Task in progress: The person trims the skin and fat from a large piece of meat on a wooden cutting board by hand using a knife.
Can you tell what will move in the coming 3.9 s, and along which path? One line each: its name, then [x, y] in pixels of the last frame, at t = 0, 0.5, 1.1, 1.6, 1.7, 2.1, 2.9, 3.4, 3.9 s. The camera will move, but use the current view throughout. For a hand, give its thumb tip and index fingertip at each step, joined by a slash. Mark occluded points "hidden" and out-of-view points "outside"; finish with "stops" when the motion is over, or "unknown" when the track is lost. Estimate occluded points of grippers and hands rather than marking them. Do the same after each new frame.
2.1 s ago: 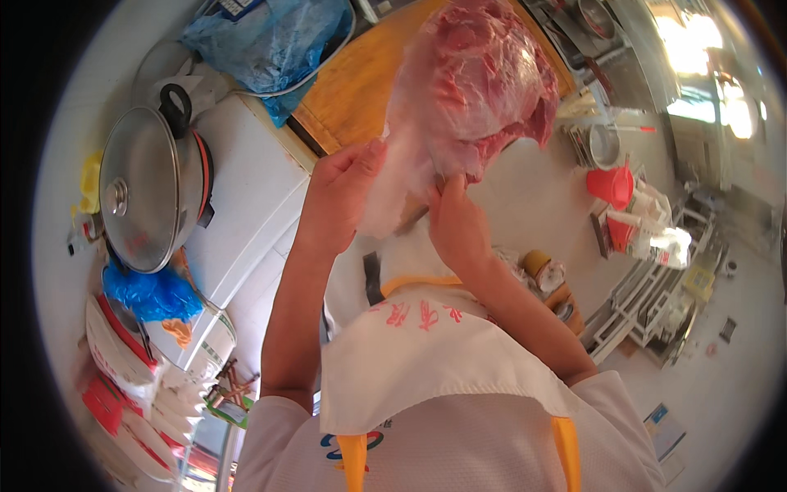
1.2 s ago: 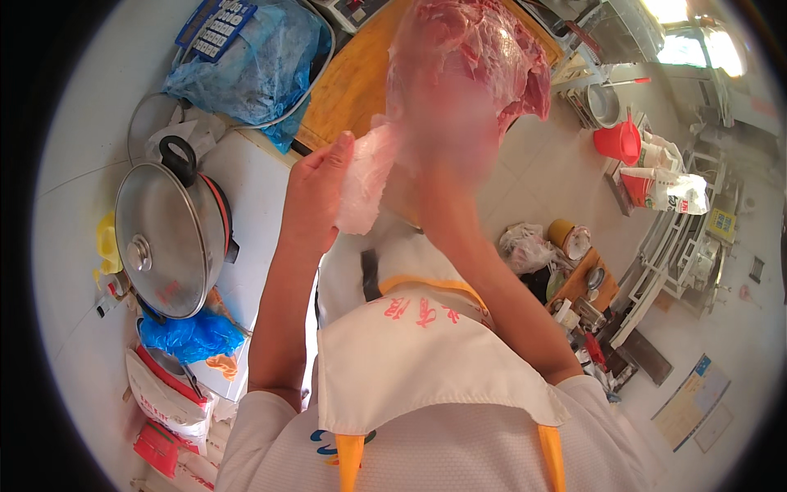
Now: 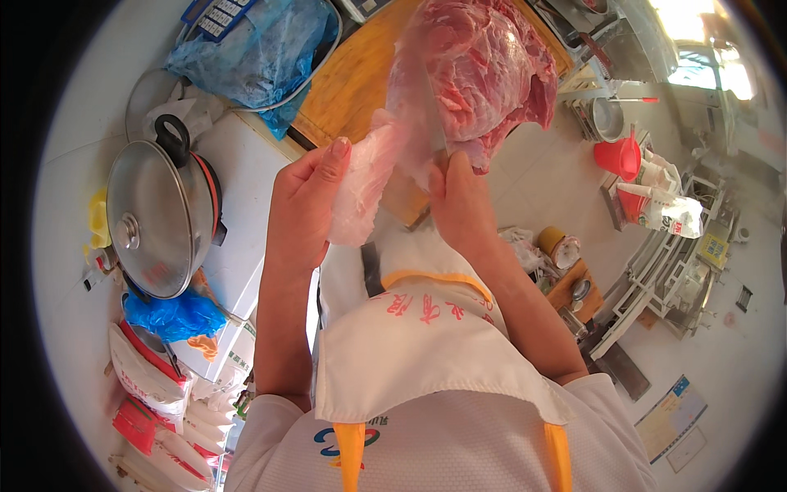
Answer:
large piece of raw pork: [473, 76] [473, 76] [473, 76] [473, 76] [473, 76] [473, 76] [473, 76] [482, 59] [477, 46]
knife with wooden handle: [438, 129] [434, 133] hidden hidden hidden hidden hidden [532, 122] [543, 21]
pale slab of pork fat: [365, 182] [359, 187] [368, 191] [345, 196] [323, 203] [305, 147] [341, 100] [339, 89] [339, 89]
left hand: [337, 141]/[363, 161] [335, 143]/[358, 160] [352, 159]/[365, 181] [318, 152]/[344, 167] [287, 151]/[320, 164] [278, 108]/[301, 103] [328, 123]/[318, 118] [432, 121]/[422, 112] [407, 100]/[390, 105]
right hand: [431, 171]/[448, 171] [408, 170]/[427, 169] [396, 157]/[410, 146] [389, 182]/[391, 168] [396, 201]/[402, 190] [426, 214]/[426, 210] [464, 215]/[463, 231] [523, 166]/[526, 170] [544, 57]/[554, 57]

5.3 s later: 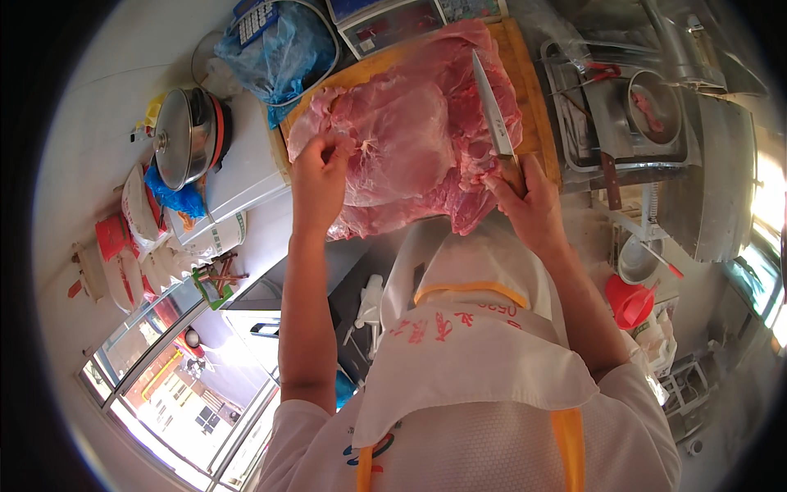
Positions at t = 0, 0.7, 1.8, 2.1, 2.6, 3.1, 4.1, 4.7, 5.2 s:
knife with wooden handle: [498, 125] [478, 138] [429, 155] [421, 150] [405, 136] [385, 122] [511, 57] [490, 97] [425, 145]
left hand: [348, 144]/[343, 143] [369, 131]/[358, 128] [356, 137]/[333, 140] [353, 130]/[332, 140] [351, 126]/[334, 136] [348, 125]/[334, 133] [377, 123]/[359, 124] [355, 108]/[353, 112] [343, 116]/[343, 119]
right hand: [492, 181]/[506, 175] [478, 192]/[489, 180] [457, 186]/[465, 155] [448, 180]/[456, 152] [432, 164]/[437, 140] [412, 147]/[416, 126] [503, 90]/[519, 75] [505, 137]/[517, 117] [449, 174]/[444, 157]

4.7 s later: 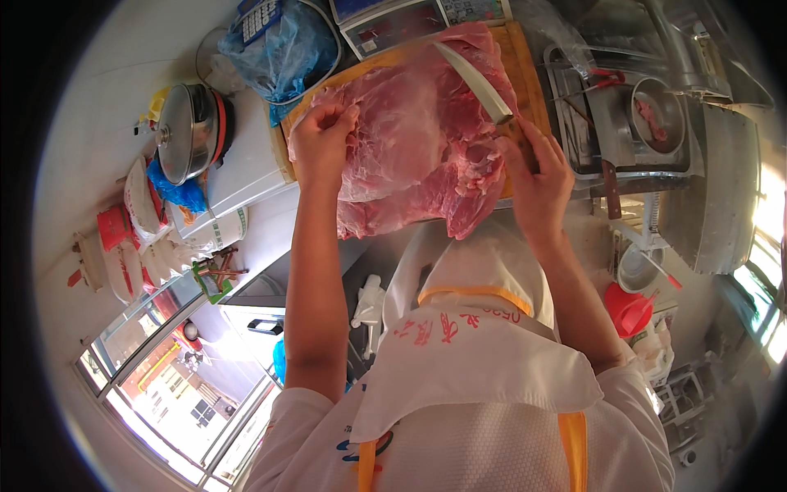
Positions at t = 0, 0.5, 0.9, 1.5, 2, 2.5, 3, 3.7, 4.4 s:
knife with wooden handle: [489, 101] [422, 149] [400, 149] [373, 142] [367, 145] [368, 152] [377, 155] [401, 177] [372, 178]
thin pink strip of meat: hidden hidden hidden hidden [339, 152] [335, 166] [336, 172] [331, 197] [332, 205]
left hand: [354, 109]/[352, 113] [342, 117]/[342, 120] [341, 120]/[339, 122] [334, 128]/[329, 133] [327, 146]/[319, 153] [322, 167]/[315, 172] [320, 189]/[314, 194] [316, 221]/[310, 228] [315, 239]/[308, 247]
right hand: [503, 143]/[517, 122] [445, 179]/[441, 161] [430, 167]/[424, 153] [417, 166]/[410, 159] [409, 167]/[397, 146] [408, 179]/[405, 169] [415, 184]/[407, 163] [440, 201]/[433, 185] [415, 200]/[404, 183]

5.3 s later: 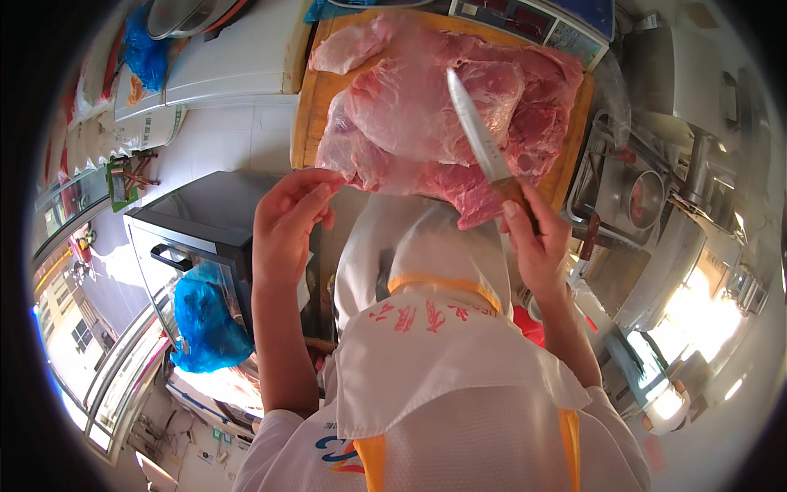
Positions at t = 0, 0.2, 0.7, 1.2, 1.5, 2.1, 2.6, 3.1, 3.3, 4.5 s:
large piece of raw pork: [445, 121] [445, 121] [445, 121] [445, 121] [448, 120] [464, 118] stops
knife with wooden handle: [486, 148] [516, 138] [529, 146] [535, 139] [540, 138] [562, 152] [563, 169] [547, 166] [545, 166] [497, 150]
thin pink strip of meat: [344, 181] [325, 131] hidden hidden hidden hidden hidden hidden hidden hidden
left hand: [321, 186]/[326, 177] [318, 128]/[325, 122] [343, 44]/[350, 40] [343, 71]/[350, 57] [450, 152]/[470, 120] [488, 139]/[499, 123] [484, 106]/[487, 97] [483, 85]/[481, 88] [467, 89]/[466, 89] [480, 83]/[476, 78]
right hand: [510, 206]/[511, 178] [527, 196]/[527, 170] [533, 211]/[535, 185] [535, 199]/[539, 175] [545, 193]/[539, 174] [563, 201]/[561, 180] [561, 214]/[557, 198] [548, 210]/[539, 196] [545, 209]/[536, 194] [497, 202]/[486, 181]

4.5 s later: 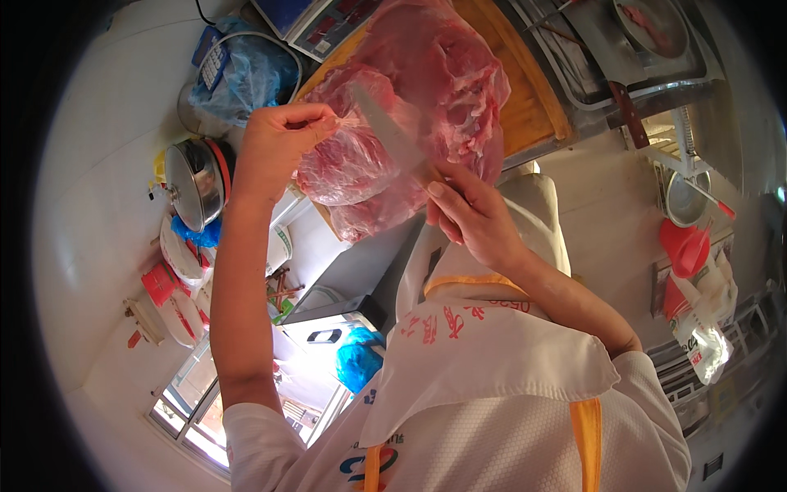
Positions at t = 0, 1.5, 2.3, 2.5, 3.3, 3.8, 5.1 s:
knife with wooden handle: [400, 145] [387, 140] [422, 119] [420, 112] [435, 93] [435, 79] [471, 91]
scrap of whitish membrane: [348, 122] [373, 83] [400, 67] [397, 61] [413, 38] [417, 35] [296, 163]
left hand: [331, 123]/[332, 119] [372, 70]/[366, 64] [414, 53]/[405, 52] [408, 43]/[403, 48] [428, 22]/[411, 25] [438, 14]/[421, 19] [287, 154]/[290, 146]
right hand: [436, 188]/[424, 173] [409, 176]/[410, 161] [434, 153]/[447, 139] [439, 143]/[449, 132] [450, 116]/[450, 110] [441, 98]/[448, 98] [503, 132]/[502, 117]

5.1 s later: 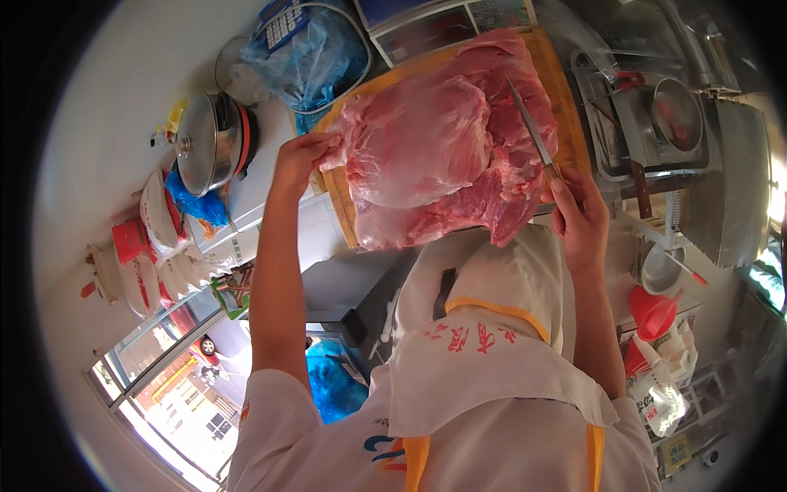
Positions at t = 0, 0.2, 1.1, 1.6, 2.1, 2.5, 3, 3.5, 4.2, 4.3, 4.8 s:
knife with wooden handle: [539, 141] [535, 143] [538, 134] [542, 132] [537, 133] [511, 158] [534, 153] [505, 177] [476, 199] [463, 186] [459, 195]
left hand: [327, 143]/[331, 136] [342, 144]/[342, 139] [434, 159]/[432, 142] [438, 173]/[443, 164] [410, 175]/[410, 168] [405, 157]/[407, 155] [444, 162]/[425, 147] [418, 164]/[415, 156] [417, 173]/[412, 165] [417, 175]/[412, 167] [421, 193]/[416, 186]
right hand: [557, 183]/[555, 171] [553, 185]/[552, 172] [560, 178]/[555, 166] [568, 173]/[560, 164] [568, 176]/[560, 165] [542, 196]/[530, 186] [556, 198]/[545, 188] [533, 208]/[523, 198] [510, 227]/[500, 217] [502, 217]/[493, 210] [494, 226]/[490, 209]

